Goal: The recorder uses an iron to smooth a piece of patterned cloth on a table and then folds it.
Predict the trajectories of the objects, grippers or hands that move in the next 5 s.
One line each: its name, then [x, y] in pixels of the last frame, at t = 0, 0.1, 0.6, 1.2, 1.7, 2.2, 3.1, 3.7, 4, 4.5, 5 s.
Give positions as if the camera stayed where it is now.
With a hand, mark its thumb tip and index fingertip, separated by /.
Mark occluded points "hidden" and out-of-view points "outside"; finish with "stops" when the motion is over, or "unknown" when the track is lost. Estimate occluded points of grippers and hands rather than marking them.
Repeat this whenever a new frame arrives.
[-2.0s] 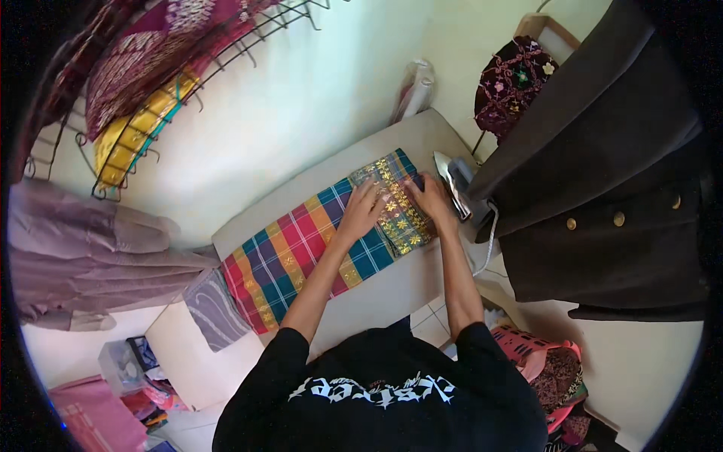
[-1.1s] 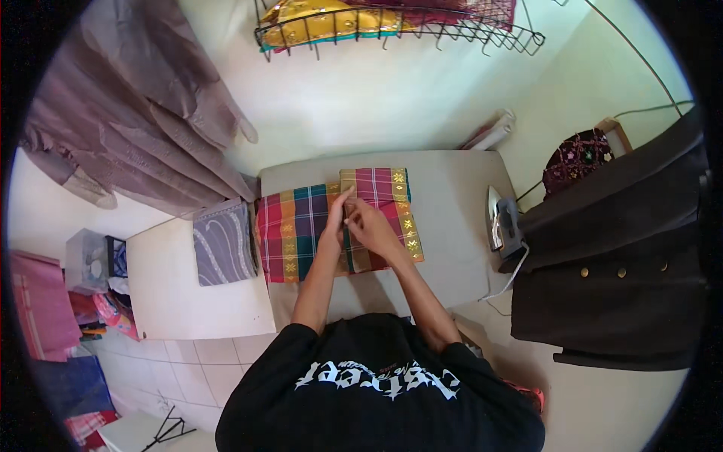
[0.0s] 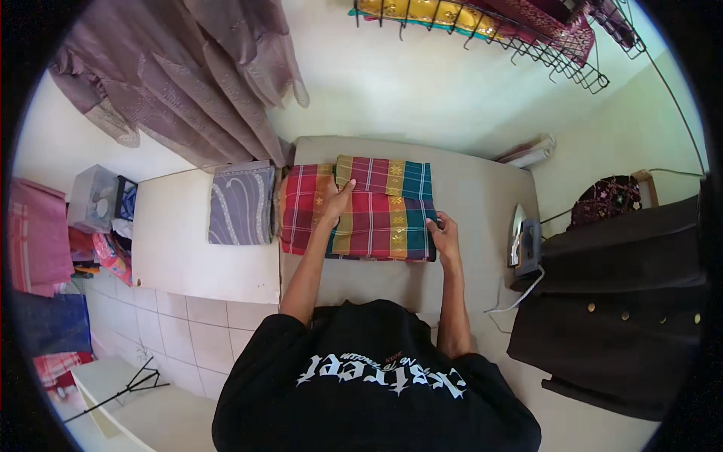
colorful plaid cloth: [359, 211] [367, 211] [411, 223] [439, 228] [435, 224] [425, 221] [415, 224] [413, 222] [414, 223] stops
left hand: [357, 180]/[347, 173] [366, 178]/[356, 170] [442, 198]/[421, 187] [447, 245]/[454, 225] [506, 192]/[500, 201] [451, 180]/[459, 196] [443, 246]/[434, 200] [436, 252]/[439, 230] [431, 238]/[427, 221] [425, 207]/[422, 196] [430, 209]/[427, 196]
right hand: [427, 219]/[428, 214] [438, 220]/[438, 215] [476, 239]/[495, 226] [549, 239]/[557, 235] [524, 241]/[531, 229] [454, 236]/[456, 217] [478, 272]/[486, 255] [490, 276]/[495, 261] [487, 279]/[491, 264] [453, 217]/[454, 203] [443, 215]/[448, 209]

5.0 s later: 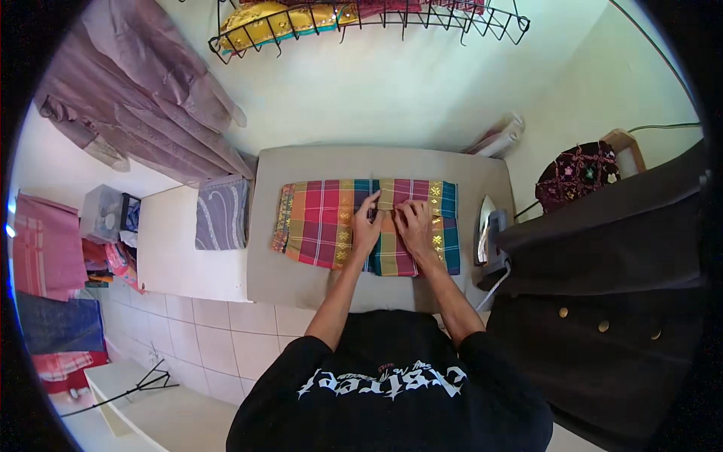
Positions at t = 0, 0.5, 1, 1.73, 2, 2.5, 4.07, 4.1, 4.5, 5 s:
blue and silver clothes iron: [489, 235] [489, 235] [490, 236] [441, 241] [444, 226] [448, 221] [396, 254] [397, 251] [400, 248] [430, 270]
left hand: [384, 208]/[380, 195] [404, 216]/[399, 191] [408, 234]/[402, 205] [428, 220]/[429, 198] [429, 217]/[431, 197] [429, 209]/[434, 188] [388, 268]/[365, 218] [388, 268]/[366, 219] [387, 274]/[369, 221] [384, 271]/[382, 220]
right hand: [397, 213]/[400, 206] [419, 219]/[429, 197] [489, 222]/[501, 222] [441, 220]/[456, 220] [445, 212]/[459, 213] [453, 206]/[465, 208] [387, 253]/[403, 238] [386, 252]/[403, 238] [393, 235]/[411, 230] [429, 279]/[444, 262]

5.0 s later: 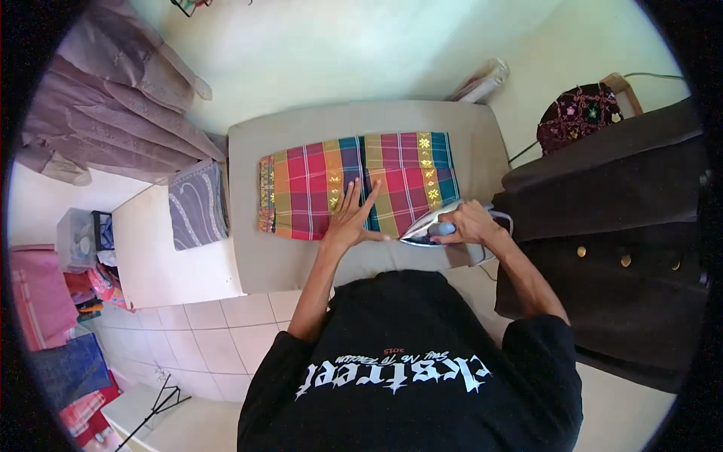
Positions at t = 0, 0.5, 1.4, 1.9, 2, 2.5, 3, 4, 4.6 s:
blue and silver clothes iron: [443, 227] [405, 155] [452, 155] [450, 166] [445, 164] [449, 175] [435, 214] [423, 190] [396, 143]
left hand: [386, 236]/[376, 181] [378, 177]/[354, 154] [381, 157]/[364, 141] [405, 158]/[400, 136] [404, 164]/[398, 140] [412, 179]/[405, 151] [380, 188]/[375, 164] [378, 168]/[361, 149] [397, 175]/[366, 146]
right hand: [436, 238]/[447, 218] [388, 163]/[402, 147] [443, 138]/[460, 147] [445, 149]/[451, 157] [440, 143]/[444, 156] [444, 152]/[453, 163] [431, 219]/[442, 206] [400, 185]/[412, 174] [375, 154]/[386, 142]

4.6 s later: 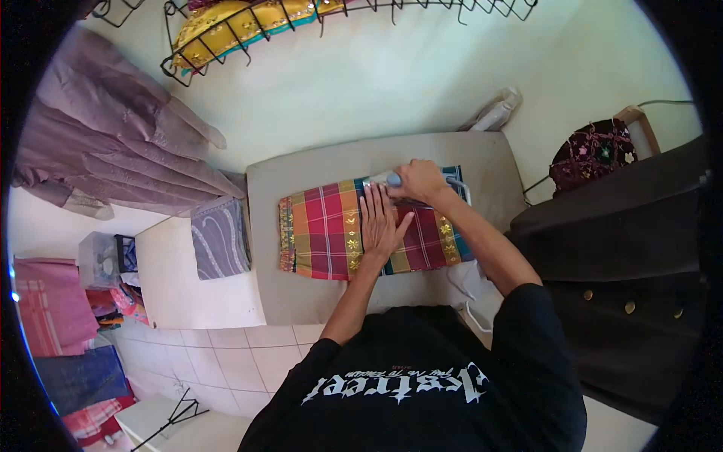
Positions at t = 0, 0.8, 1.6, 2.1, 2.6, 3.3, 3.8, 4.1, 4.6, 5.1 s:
colorful plaid cloth: [373, 224] [373, 224] [377, 223] [367, 229] [326, 229] [351, 223] [394, 216] stops
blue and silver clothes iron: [407, 188] [471, 191] [495, 198] [495, 198] [495, 198] [495, 198] [495, 198] [495, 198] [480, 193] [395, 209]
left hand: [411, 214]/[380, 185] [403, 217]/[382, 190] [394, 221]/[380, 202] [382, 207]/[375, 193] [285, 212]/[294, 213] [313, 225]/[299, 225] [386, 265]/[389, 263] [390, 223]/[381, 197] [399, 217]/[389, 194] [388, 203]/[372, 185]
right hand: [389, 194]/[400, 180] [464, 173]/[477, 165] [460, 201]/[470, 192] [431, 184]/[434, 166] [307, 254]/[301, 228] [378, 189]/[377, 178] [383, 204]/[379, 185] [444, 166]/[454, 145] [485, 173]/[487, 179] [386, 179]/[399, 177]

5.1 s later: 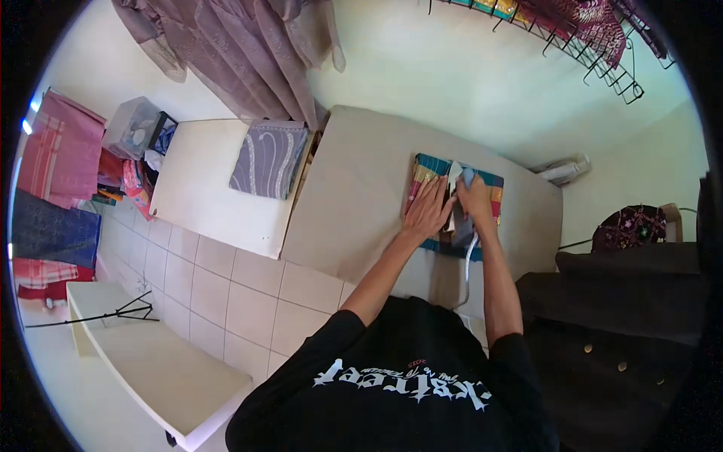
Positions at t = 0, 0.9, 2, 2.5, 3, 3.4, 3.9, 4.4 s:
blue and silver clothes iron: [460, 205] [474, 209] [492, 231] [472, 247] [450, 245] [444, 233] [421, 227] [435, 220]
left hand: [452, 198]/[445, 176] [450, 209]/[448, 186] [456, 216]/[461, 194] [429, 218]/[433, 196] [419, 205]/[425, 189] [404, 197]/[418, 192] [390, 189]/[407, 184] [416, 231]/[389, 182]
right hand: [456, 178]/[466, 184] [474, 191]/[484, 197] [499, 211]/[501, 226] [473, 231]/[489, 227] [445, 249]/[463, 241] [440, 233]/[458, 231] [417, 226]/[439, 228] [448, 210]/[448, 224]

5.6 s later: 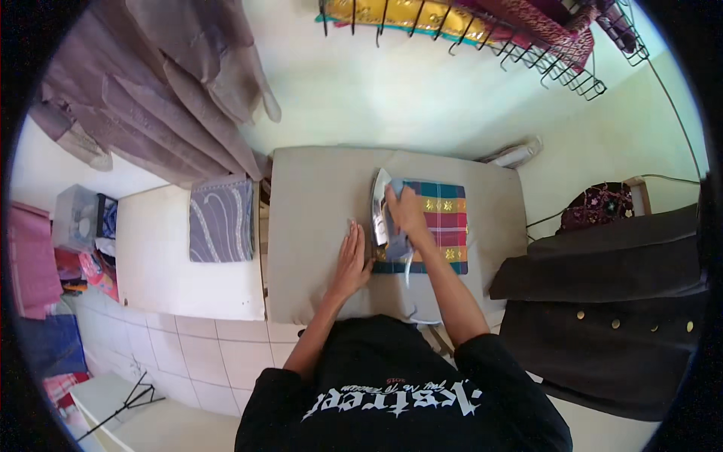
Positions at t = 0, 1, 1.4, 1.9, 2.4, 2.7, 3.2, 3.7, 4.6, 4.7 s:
blue and silver clothes iron: [389, 215] [445, 219] [465, 212] [450, 264] [429, 261] [415, 257] [404, 248] [405, 236] [418, 226] [423, 219]
left hand: [371, 261]/[360, 226] [417, 220]/[414, 196] [419, 220]/[417, 194] [407, 215]/[409, 202] [385, 223]/[394, 209] [381, 213]/[391, 206] [355, 214]/[369, 196] [395, 258]/[377, 224] [398, 262]/[379, 227] [408, 246]/[390, 217]
right hand: [387, 189]/[396, 199] [442, 198]/[451, 201] [465, 193]/[472, 199] [448, 261]/[457, 246] [420, 272]/[429, 253] [404, 265]/[416, 247] [393, 249]/[407, 233] [399, 217]/[408, 216] [414, 200]/[426, 205] [421, 194]/[432, 201]

